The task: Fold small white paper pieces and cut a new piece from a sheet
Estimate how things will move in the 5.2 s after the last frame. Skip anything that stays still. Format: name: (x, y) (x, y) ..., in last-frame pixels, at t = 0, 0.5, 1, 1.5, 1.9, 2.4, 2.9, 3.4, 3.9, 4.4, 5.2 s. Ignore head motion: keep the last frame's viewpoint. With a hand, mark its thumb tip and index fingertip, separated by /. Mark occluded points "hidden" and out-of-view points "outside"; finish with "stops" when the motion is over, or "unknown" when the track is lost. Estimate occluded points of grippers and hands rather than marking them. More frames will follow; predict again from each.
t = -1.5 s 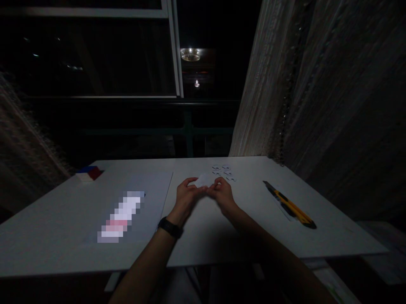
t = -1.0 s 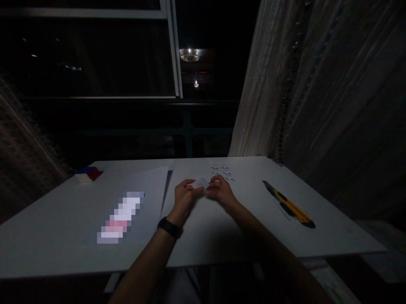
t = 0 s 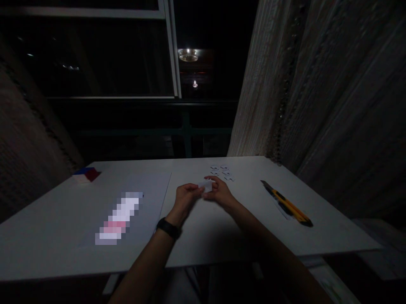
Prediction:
left hand: (205, 190)/(199, 189) (210, 194)/(204, 186) (207, 192)/(202, 186) (206, 192)/(199, 186) (207, 191)/(200, 183) (199, 183)/(197, 183) (201, 186)/(199, 184) (206, 191)/(199, 182) (205, 193)/(199, 184) (204, 190)/(199, 183) (205, 188)/(203, 181)
right hand: (204, 198)/(206, 179) (203, 198)/(204, 183) (200, 197)/(204, 181) (201, 198)/(204, 185) (202, 197)/(206, 184) (207, 194)/(209, 174) (208, 194)/(206, 188) (208, 195)/(206, 189) (207, 195)/(207, 191) (208, 193)/(206, 187) (208, 191)/(207, 187)

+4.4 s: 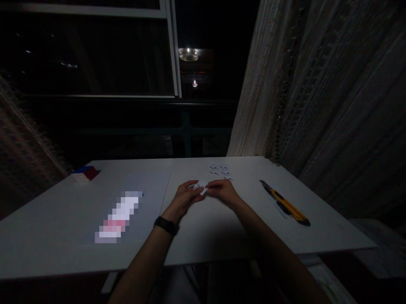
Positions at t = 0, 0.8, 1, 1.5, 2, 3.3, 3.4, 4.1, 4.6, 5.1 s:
left hand: (204, 189)/(199, 182) (204, 187)/(202, 180) (203, 186)/(200, 177) (206, 192)/(206, 180) (205, 189)/(206, 186) (205, 184)/(203, 177) (205, 184)/(202, 177) (204, 185)/(201, 179) (203, 185)/(197, 183) (206, 188)/(200, 185)

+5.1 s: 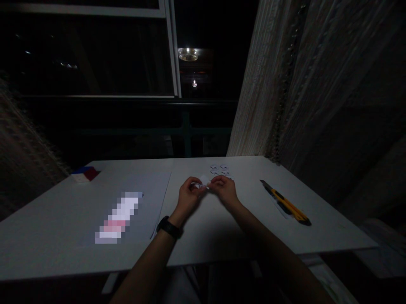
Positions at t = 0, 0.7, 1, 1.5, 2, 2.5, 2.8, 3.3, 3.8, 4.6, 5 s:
left hand: (207, 188)/(201, 185) (205, 186)/(196, 177) (206, 183)/(204, 194) (204, 182)/(203, 194) (206, 184)/(204, 193) (205, 184)/(204, 194) (205, 184)/(203, 194) (205, 184)/(203, 190) stops

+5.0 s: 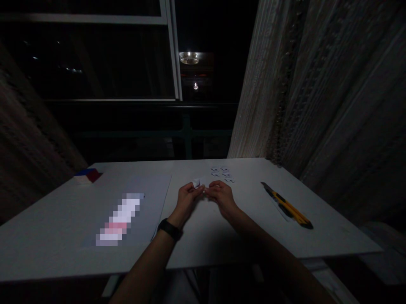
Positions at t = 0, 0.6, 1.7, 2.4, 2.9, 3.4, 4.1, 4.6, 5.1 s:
right hand: (205, 190)/(211, 187) (208, 192)/(219, 189) (207, 193)/(216, 189) (203, 195)/(211, 190) (203, 196)/(210, 188) (204, 197)/(211, 192) (202, 199)/(204, 190) (200, 197)/(207, 201) (200, 200)/(207, 201)

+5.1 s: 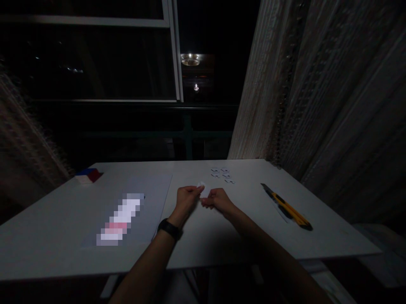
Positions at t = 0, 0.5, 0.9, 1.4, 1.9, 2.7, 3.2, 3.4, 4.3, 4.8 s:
left hand: (205, 187)/(201, 195) (205, 187)/(201, 194) (206, 188)/(201, 196) (204, 187)/(203, 196) (205, 187)/(207, 192) (204, 187)/(207, 191) (202, 184)/(206, 188) (200, 182)/(206, 188) (203, 186)/(203, 189) (203, 186)/(203, 186)
right hand: (200, 200)/(208, 202) (201, 203)/(208, 203) (200, 201)/(207, 204) (201, 199)/(205, 202) (209, 186)/(211, 189) (210, 201)/(206, 191) (207, 197)/(205, 192) (209, 192)/(207, 188) (208, 196)/(204, 187) (206, 201)/(202, 193)

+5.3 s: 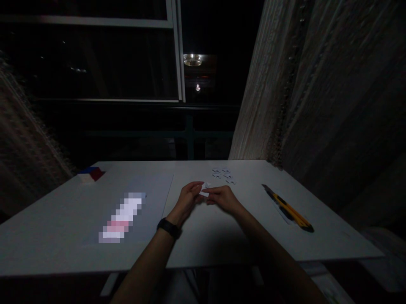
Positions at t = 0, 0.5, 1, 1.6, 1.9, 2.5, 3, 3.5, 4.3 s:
small white folded paper piece: (206, 189) (207, 187) (208, 186) (208, 186) (209, 186) (210, 183) (211, 182) (208, 182) (210, 185)
left hand: (205, 187)/(204, 184) (202, 184)/(205, 191) (207, 187)/(209, 193) (208, 188)/(210, 196) (209, 188)/(212, 196) (210, 188)/(214, 195) (210, 189)/(211, 195) (208, 187)/(210, 192) (214, 192)/(215, 198)
right hand: (207, 197)/(202, 191) (209, 193)/(205, 189) (211, 188)/(209, 188) (211, 188)/(209, 190) (211, 188)/(210, 191) (212, 184)/(213, 185) (212, 184)/(213, 185) (213, 180)/(216, 181) (212, 184)/(218, 183)

